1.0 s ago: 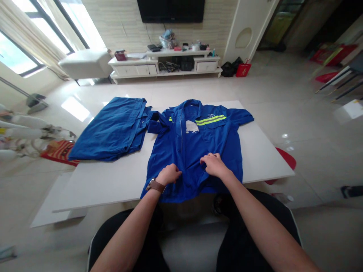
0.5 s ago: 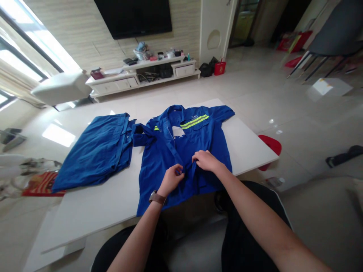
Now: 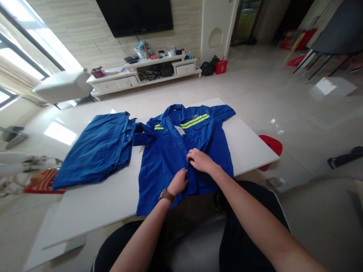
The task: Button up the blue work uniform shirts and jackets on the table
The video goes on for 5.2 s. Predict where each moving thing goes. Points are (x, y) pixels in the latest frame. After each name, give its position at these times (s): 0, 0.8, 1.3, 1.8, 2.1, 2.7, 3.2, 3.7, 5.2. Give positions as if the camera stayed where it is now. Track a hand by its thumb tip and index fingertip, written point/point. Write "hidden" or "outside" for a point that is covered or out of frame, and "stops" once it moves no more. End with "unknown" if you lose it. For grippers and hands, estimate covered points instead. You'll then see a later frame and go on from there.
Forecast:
left hand: (189, 176)/(192, 177) (180, 166)/(183, 166) (180, 161)/(180, 161) (180, 162)/(181, 160) (179, 161)/(180, 160) (179, 163)/(181, 161) (182, 161)/(181, 161) (182, 161)/(180, 161) (181, 175)/(181, 171)
right hand: (191, 160)/(188, 163) (179, 161)/(183, 160) (187, 158)/(184, 157) (185, 159)/(181, 157) (186, 159)/(183, 159) (183, 161)/(182, 162) (184, 161)/(182, 162) (183, 158)/(183, 160) (194, 160)/(190, 158)

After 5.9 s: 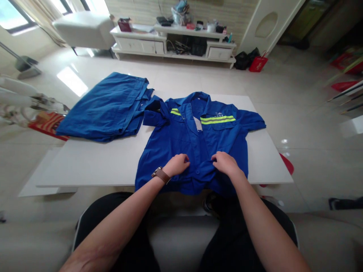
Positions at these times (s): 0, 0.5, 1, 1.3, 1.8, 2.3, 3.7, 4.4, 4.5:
left hand: (190, 165)/(190, 163) (200, 158)/(198, 156) (192, 141)/(189, 141) (199, 143)/(192, 144) (200, 152)/(199, 149) (207, 152)/(206, 150) (203, 150)/(203, 146) stops
right hand: (215, 162)/(211, 160) (220, 157)/(221, 161) (221, 161)/(218, 160) (216, 157)/(216, 159) (216, 141)/(217, 143) (209, 144)/(211, 147) (208, 149)/(205, 150) (207, 148)/(208, 150) (208, 147)/(209, 150)

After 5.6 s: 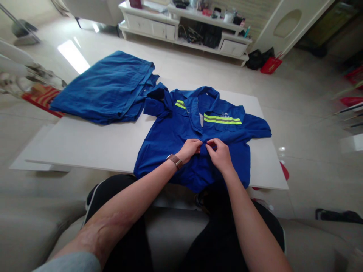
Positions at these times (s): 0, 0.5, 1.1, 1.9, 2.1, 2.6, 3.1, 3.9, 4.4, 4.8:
blue work shirt with yellow reflective stripes: (199, 137) (199, 136) (199, 140) (199, 145) stops
left hand: (203, 144)/(201, 147) (206, 143)/(203, 146) (190, 153)/(194, 149) (196, 154)/(199, 152) (202, 151)/(206, 149) (206, 153)/(206, 150) (207, 153)/(210, 154) (206, 149)/(210, 149) (210, 146)/(208, 146) (209, 145)/(207, 144)
right hand: (208, 145)/(206, 146) (209, 145)/(207, 147) (208, 154)/(207, 154) (213, 147)/(212, 149) (215, 146)/(213, 148) (219, 147)/(218, 145) (218, 144)/(220, 144) (214, 145)/(215, 142) (210, 147)/(211, 143) (210, 145)/(212, 144)

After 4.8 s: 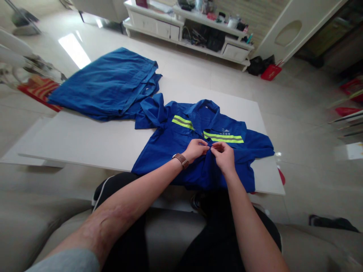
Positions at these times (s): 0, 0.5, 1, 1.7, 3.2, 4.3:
blue work shirt with yellow reflective stripes: (200, 147) (199, 147) (199, 147) (199, 151) stops
left hand: (209, 147)/(208, 146) (209, 149)/(208, 151) (210, 150)/(208, 153) (200, 163)/(199, 163) (206, 150)/(207, 150) (208, 148)/(211, 147)
right hand: (211, 148)/(212, 146) (211, 147)/(211, 146) (213, 146)/(214, 146) (209, 158)/(207, 154) (213, 146)/(213, 148) (212, 145)/(211, 146)

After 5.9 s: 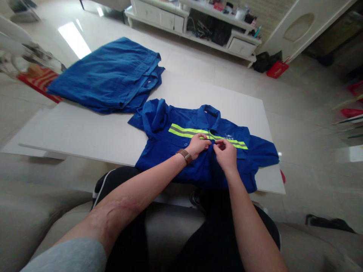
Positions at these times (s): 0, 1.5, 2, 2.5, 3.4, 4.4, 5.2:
blue work shirt with yellow reflective stripes: (201, 150) (198, 153) (201, 149) (202, 150) (198, 147) (197, 146) (214, 146)
left hand: (211, 143)/(207, 138) (189, 153)/(197, 138) (191, 138)/(200, 129) (195, 154)/(202, 135) (173, 103)/(186, 111) (149, 120)/(145, 119) outside
right hand: (215, 145)/(214, 143) (279, 158)/(266, 164) (295, 153)/(293, 148) unknown

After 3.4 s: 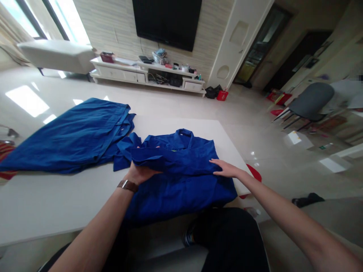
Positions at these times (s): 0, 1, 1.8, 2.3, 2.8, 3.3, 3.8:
blue work shirt with yellow reflective stripes: (179, 175) (178, 174) (191, 171) (195, 172) (201, 173) (188, 172) (176, 166)
left hand: (147, 147)/(160, 149) (128, 165)/(123, 165) (59, 85)/(55, 82) outside (220, 117)/(218, 110) (160, 172)/(159, 163) (151, 154)/(151, 147)
right hand: (215, 172)/(210, 161) (169, 193)/(169, 194) (181, 179)/(179, 180) (184, 176)/(181, 177) (175, 190)/(172, 191) (188, 186)/(185, 183) (195, 170)/(191, 156)

